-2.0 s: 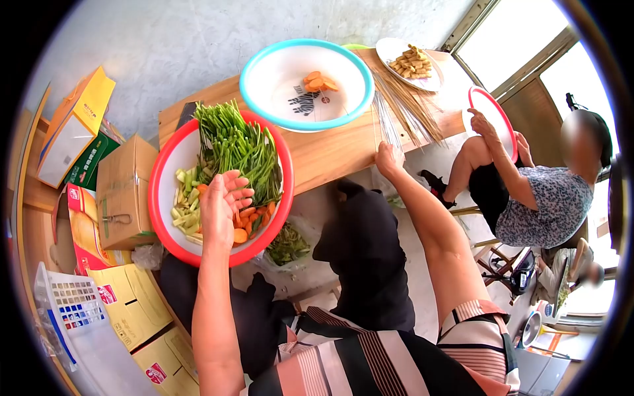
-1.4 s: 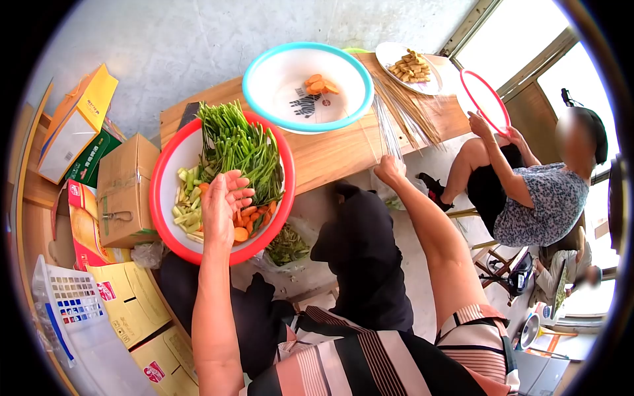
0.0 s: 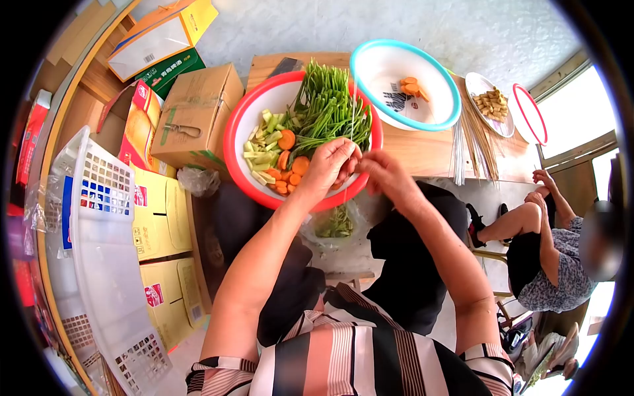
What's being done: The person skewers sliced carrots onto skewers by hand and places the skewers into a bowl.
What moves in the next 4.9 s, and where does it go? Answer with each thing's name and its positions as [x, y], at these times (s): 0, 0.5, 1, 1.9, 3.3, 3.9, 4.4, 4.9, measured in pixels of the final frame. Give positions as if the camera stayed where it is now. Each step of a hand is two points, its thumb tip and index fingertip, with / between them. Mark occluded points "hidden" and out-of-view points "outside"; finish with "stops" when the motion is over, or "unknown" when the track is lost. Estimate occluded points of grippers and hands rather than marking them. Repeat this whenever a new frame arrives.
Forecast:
thin metal skewer: [351, 139] [372, 179] [371, 199] [356, 190] [356, 193] [355, 190] [345, 188] [341, 192]
large round carrot slice: [300, 166] [300, 166] [305, 164] [301, 122] hidden [314, 130] [304, 134] [297, 135]
left hand: [352, 145]/[358, 158] [295, 142]/[296, 145] [304, 175]/[306, 153] [286, 115]/[310, 118] unknown
right hand: [363, 164]/[360, 166] [382, 133]/[373, 132] [368, 146]/[357, 148] [339, 167]/[330, 172] [339, 165]/[329, 172] [337, 166]/[329, 172] [326, 167]/[320, 170] [325, 171]/[316, 170]

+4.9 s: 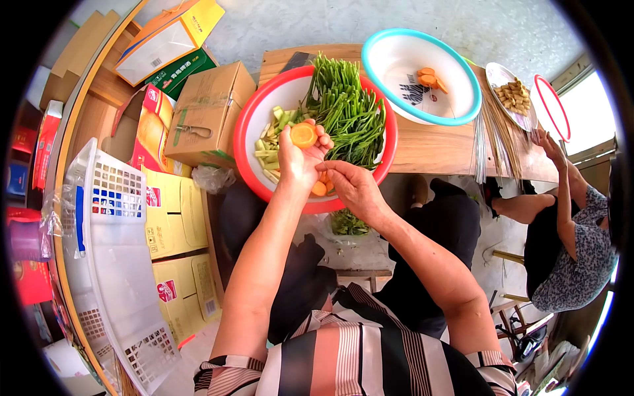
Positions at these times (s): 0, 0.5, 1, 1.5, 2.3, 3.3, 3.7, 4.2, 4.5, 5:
thin metal skewer: [349, 194] [351, 194] [354, 192] [349, 191] [372, 179] [390, 191] [365, 199] [355, 199] stops
large round carrot slice: [303, 135] [307, 136] [311, 137] [302, 132] [343, 121] [359, 131] [329, 159] [323, 165] stops
small round carrot slice: hidden hidden hidden hidden hidden [319, 137] [282, 130] stops
left hand: [289, 125]/[312, 123] [294, 128]/[314, 126] [299, 129]/[321, 128] [288, 123]/[312, 121] [295, 117]/[323, 118] [308, 127]/[314, 130] [267, 120]/[289, 119] stops
right hand: [331, 173]/[322, 171] [333, 174]/[326, 171] [330, 169]/[327, 170] [331, 166]/[324, 175] [356, 148]/[347, 155] [374, 157]/[366, 166] [350, 181]/[344, 190] [344, 188]/[340, 195] [343, 188]/[338, 195] unknown

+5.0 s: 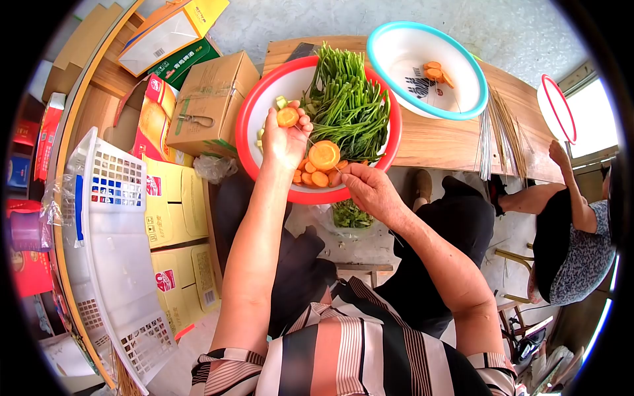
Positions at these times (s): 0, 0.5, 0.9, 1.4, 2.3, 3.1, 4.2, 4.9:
thin metal skewer: [356, 191] [356, 191] [354, 191] [353, 191] [349, 190] [342, 189] [349, 184] [339, 174]
large round carrot slice: [324, 155] [324, 156] [321, 156] [320, 155] [319, 151] [311, 150] [317, 139] [300, 130]
small round carrot slice: [287, 117] [290, 117] [282, 116] [285, 115] [295, 119] [282, 115] [302, 117] [282, 111]
left hand: [272, 107]/[295, 106] [277, 107]/[298, 106] [269, 106]/[291, 104] [269, 106]/[292, 104] [280, 109]/[301, 108] [267, 105]/[289, 101] [288, 108]/[311, 101] [257, 107]/[285, 92]

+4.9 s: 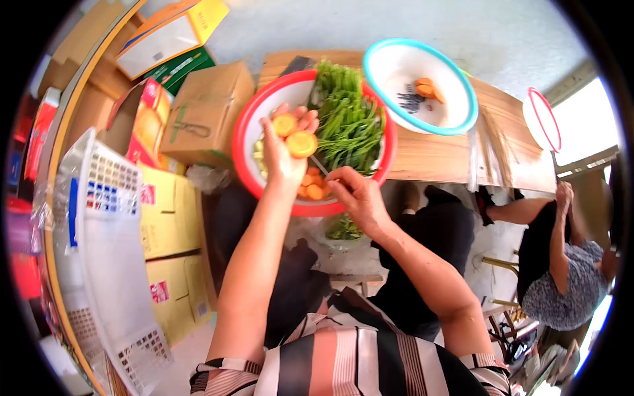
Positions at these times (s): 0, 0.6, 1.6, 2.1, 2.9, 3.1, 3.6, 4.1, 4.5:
thin metal skewer: [339, 188] [441, 109] hidden hidden hidden hidden hidden hidden hidden
large round carrot slice: [301, 145] [417, 75] [425, 89] stops
small round carrot slice: [284, 125] [407, 59] [426, 82] stops
thin metal skewer: hidden hidden hidden hidden [465, 157] [463, 169] [469, 172] [335, 151] [362, 153]
left hand: [259, 119]/[287, 106] [286, 118]/[310, 113] [316, 116]/[335, 117] [315, 122]/[331, 140] [335, 125]/[351, 141] [335, 126]/[350, 142] [351, 137]/[362, 145] [321, 122]/[336, 125] [364, 149]/[368, 163]
right hand: [332, 185]/[332, 181] [430, 109]/[429, 112] [456, 108]/[458, 105] [459, 194]/[456, 196] [461, 179]/[457, 184] [457, 188]/[456, 191] [467, 197]/[465, 199] [367, 203]/[365, 206] [363, 141]/[357, 139]

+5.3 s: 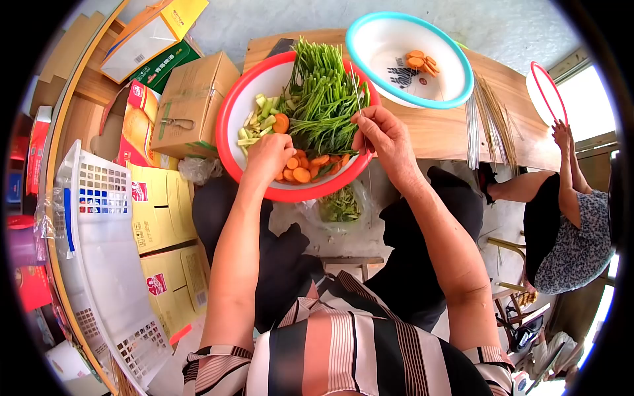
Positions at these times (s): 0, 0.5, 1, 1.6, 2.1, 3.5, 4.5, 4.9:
thin metal skewer: [363, 127] [360, 131] [360, 135] [357, 150] [337, 179] hidden [335, 176] [333, 177]
large oval carrot slice: [280, 123] [280, 123] [283, 126] [272, 106] [268, 107] [270, 107] stops
left hand: [294, 147]/[288, 147] [296, 149]/[292, 143] [274, 122]/[282, 112] [270, 90]/[279, 92] [251, 90]/[278, 94] [246, 88]/[282, 92] [244, 89]/[288, 94] [246, 92]/[288, 95]
right hand: [361, 119]/[355, 124] [358, 120]/[354, 125] [355, 120]/[352, 127] [343, 131]/[336, 134] [317, 154]/[308, 154] unknown

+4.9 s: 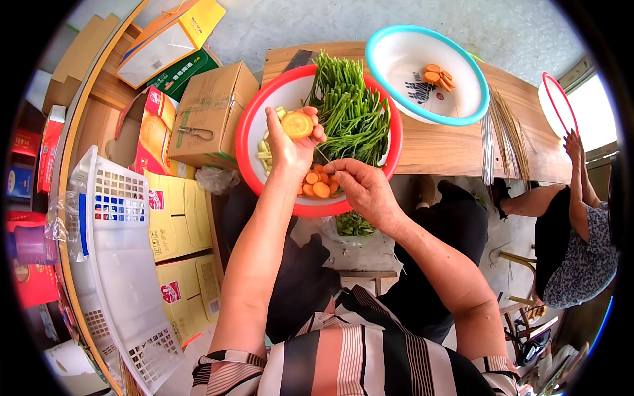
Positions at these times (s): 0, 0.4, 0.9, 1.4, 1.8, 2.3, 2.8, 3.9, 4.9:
thin metal skewer: [356, 196] [353, 196] [356, 196] [355, 194] [353, 195] [350, 191] [358, 192] [391, 191] [363, 196]
large oval carrot slice: [297, 125] [305, 129] [310, 131] [310, 129] [311, 128] [306, 129] [324, 135] [359, 132] [332, 153]
small oval carrot slice: hidden hidden hidden hidden hidden hidden hidden [313, 152] [296, 120]
left hand: [269, 106]/[312, 112] [276, 109]/[320, 117] [281, 111]/[325, 121] [285, 111]/[325, 115] [293, 113]/[326, 118] [287, 112]/[322, 116] [302, 119]/[338, 122] [307, 156]/[300, 153] [280, 112]/[301, 107]
right hand: [340, 175]/[331, 173] [337, 173]/[328, 171] [338, 165]/[324, 164] [337, 163]/[325, 164] [334, 167]/[324, 166] [333, 162]/[322, 167] [337, 151]/[329, 159] [374, 153]/[366, 161] [347, 169]/[339, 178]

